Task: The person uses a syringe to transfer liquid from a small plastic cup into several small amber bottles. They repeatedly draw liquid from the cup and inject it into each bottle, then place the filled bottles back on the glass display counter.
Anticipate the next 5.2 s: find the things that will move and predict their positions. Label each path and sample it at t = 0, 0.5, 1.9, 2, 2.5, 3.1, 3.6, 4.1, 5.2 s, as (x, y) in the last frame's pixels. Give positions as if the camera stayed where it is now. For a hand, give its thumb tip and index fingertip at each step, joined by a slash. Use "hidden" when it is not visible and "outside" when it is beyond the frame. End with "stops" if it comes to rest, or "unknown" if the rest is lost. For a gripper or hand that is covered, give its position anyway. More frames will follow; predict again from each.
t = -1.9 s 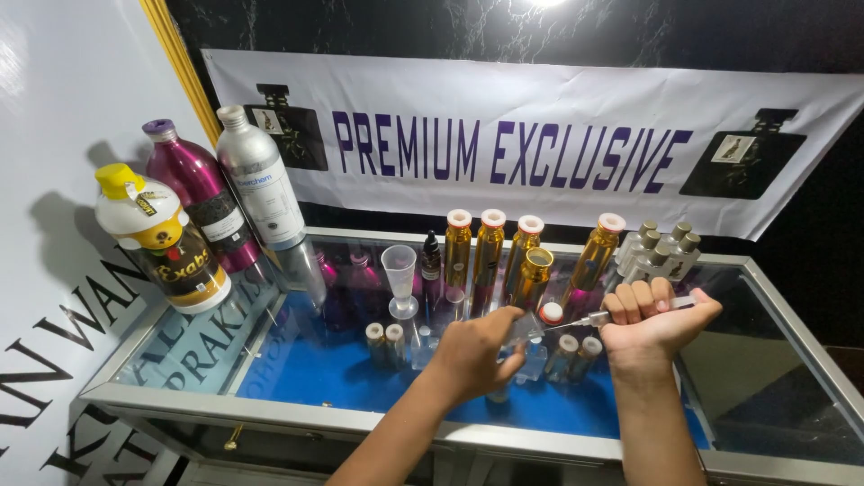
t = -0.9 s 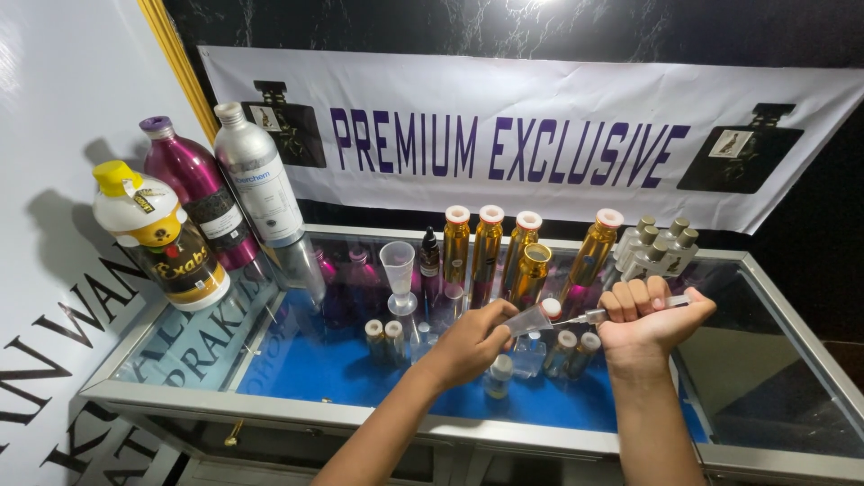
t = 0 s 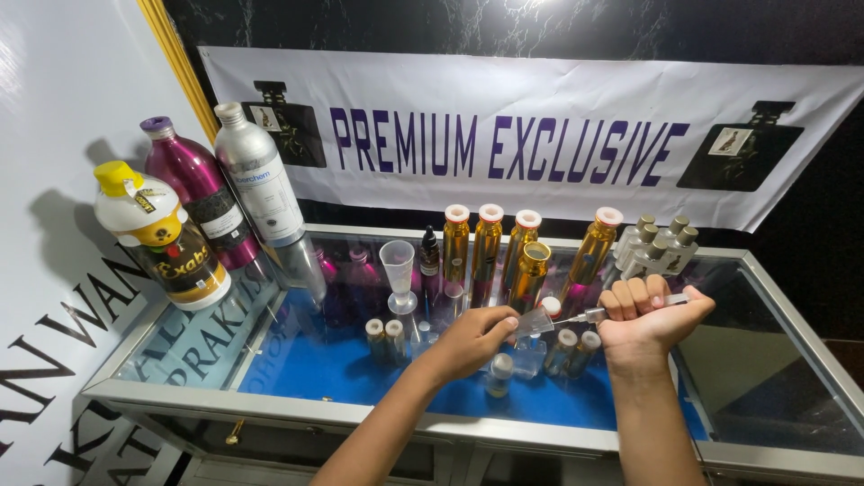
left hand: (516, 321)/(513, 343) (519, 328)/(525, 322) (515, 323)/(522, 335) stops
right hand: (687, 288)/(658, 307) (688, 286)/(657, 307) (683, 286)/(658, 307) (680, 286)/(657, 307) (680, 287)/(659, 308) (677, 287)/(659, 307) (672, 288)/(660, 308) (667, 290)/(659, 308) (669, 289)/(658, 288)

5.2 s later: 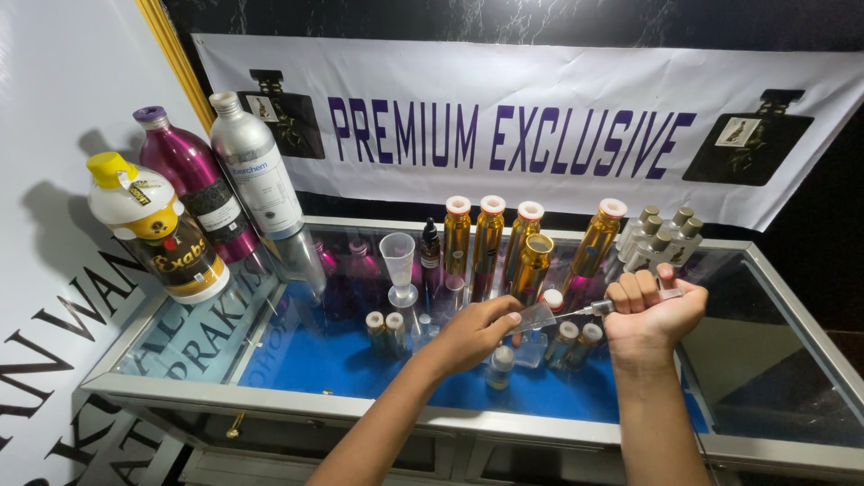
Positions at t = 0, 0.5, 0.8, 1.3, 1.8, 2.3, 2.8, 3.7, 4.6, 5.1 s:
clear syringe with needle: (632, 300) (632, 301) (632, 301) (632, 301) (632, 301) (638, 294) (653, 278) (599, 287) hidden hidden
small clear measuring cup: (529, 319) (530, 318) (530, 319) (529, 319) (530, 319) (526, 306) (518, 296) (504, 299) (486, 289) (452, 287)
left hand: (517, 316)/(524, 330) (518, 317)/(523, 331) (518, 317)/(523, 331) (519, 316)/(528, 320) (516, 317)/(529, 324) (515, 310)/(531, 310) (508, 299)/(523, 299) (501, 323)/(507, 292) (491, 315)/(476, 309) (459, 312)/(447, 307)
right hand: (675, 281)/(664, 280) (673, 282)/(664, 280) (672, 283)/(665, 278) (672, 279)/(666, 274) (671, 281)/(668, 274) (690, 289)/(676, 289) (678, 279)/(685, 273) (592, 296)/(595, 273) (598, 308)/(597, 288) (579, 279)/(571, 273)

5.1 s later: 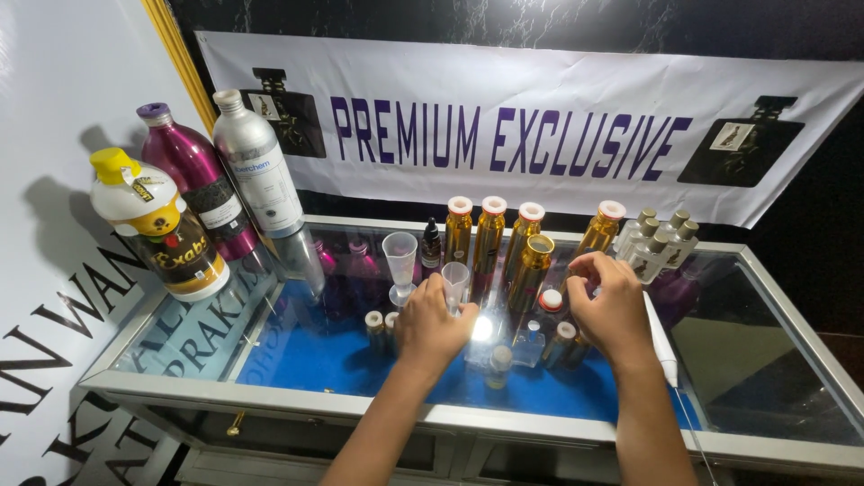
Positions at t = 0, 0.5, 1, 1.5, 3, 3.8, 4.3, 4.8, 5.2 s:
small clear measuring cup: (454, 288) (445, 292) (417, 294) (421, 299) stops
tall gold bottle: (531, 273) (531, 273) (531, 273) (531, 273) (541, 287) stops
white and red bottle cap: (551, 301) (551, 301) (551, 301) (551, 301) (571, 252) (556, 257) stops
left hand: (460, 313)/(448, 308) (446, 320)/(436, 318) (421, 322)/(412, 323) (460, 297)/(396, 281) (553, 322)/(534, 294) (546, 326)/(535, 295) (551, 323)/(534, 296) (548, 327)/(535, 298) (555, 327)/(535, 297)
right hand: (579, 281)/(572, 275) (571, 283)/(561, 279) (568, 283)/(558, 281) (567, 288)/(556, 284) (575, 265)/(578, 240) (555, 270)/(556, 243) (549, 270)/(567, 249) (564, 265)/(560, 238) (560, 267)/(558, 248)

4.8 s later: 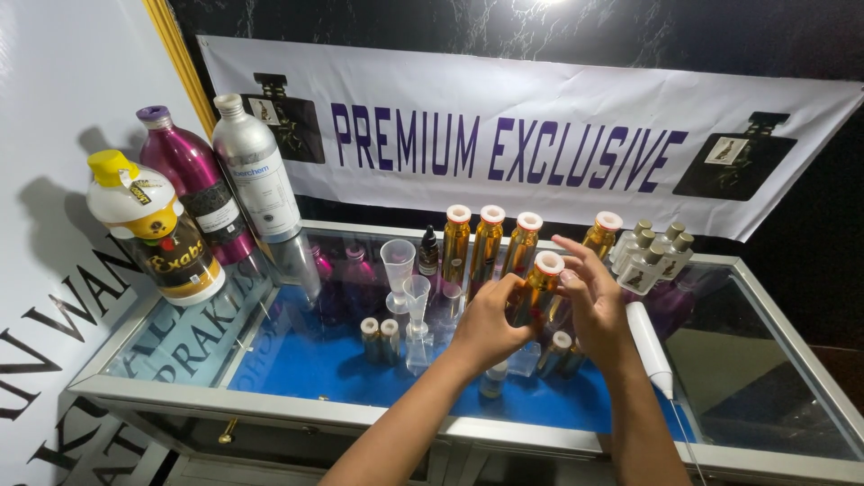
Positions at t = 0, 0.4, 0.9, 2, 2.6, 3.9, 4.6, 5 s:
small clear measuring cup: (416, 301) (416, 301) (416, 301) (416, 301) (416, 301) (416, 298) (486, 306) (513, 296)
tall gold bottle: (536, 292) (536, 292) (536, 294) (551, 276) (556, 261) (565, 251) stops
white and red bottle cap: (549, 263) (549, 264) (551, 266) (563, 245) (568, 231) stops
left hand: (541, 331)/(528, 301) (548, 330)/(529, 301) (553, 329)/(527, 302) (542, 345)/(511, 307) (543, 340)/(511, 313) (438, 298)/(419, 277) (493, 302)/(494, 292) (523, 301)/(526, 293)
right hand: (557, 269)/(554, 242) (553, 271)/(551, 251) (531, 282)/(563, 254) (531, 307)/(549, 312) (535, 311)/(537, 297) (541, 299)/(541, 304) (510, 336)/(506, 305) (519, 322)/(519, 298)

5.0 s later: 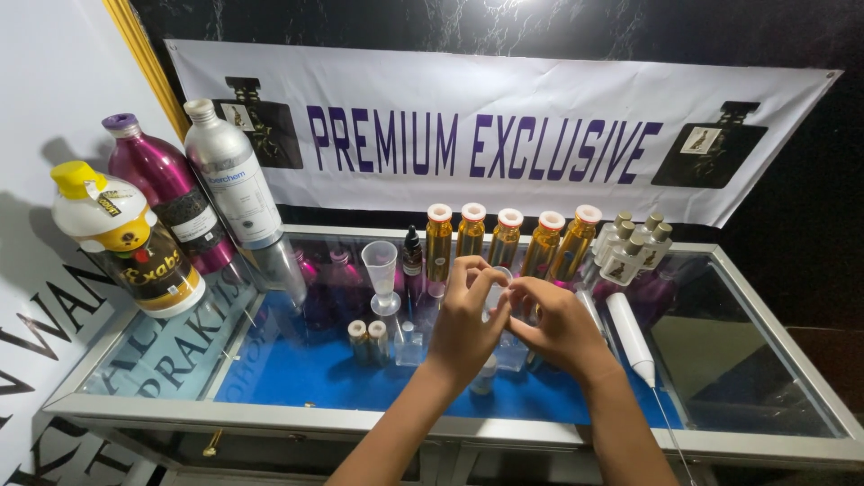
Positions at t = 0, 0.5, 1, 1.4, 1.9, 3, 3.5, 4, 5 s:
small clear measuring cup: (495, 293) (514, 287) (529, 282) (534, 279) (537, 281) (534, 273) stops
larger clear measuring cup: (382, 275) (382, 275) (379, 266) (405, 271) (452, 279) (474, 286) (478, 288) stops
left hand: (505, 298)/(507, 290) (485, 290)/(488, 267) (405, 276)/(354, 240) (423, 279)/(401, 254) (470, 292)/(442, 265) (473, 306)/(470, 272) (476, 308)/(474, 274) stops
right hand: (503, 319)/(502, 295) (507, 307)/(520, 298) (514, 299)/(534, 289) (519, 299)/(537, 287) (520, 298)/(539, 282) (528, 290)/(529, 259) (525, 289)/(525, 259) (524, 294)/(530, 267) (527, 292)/(530, 267)

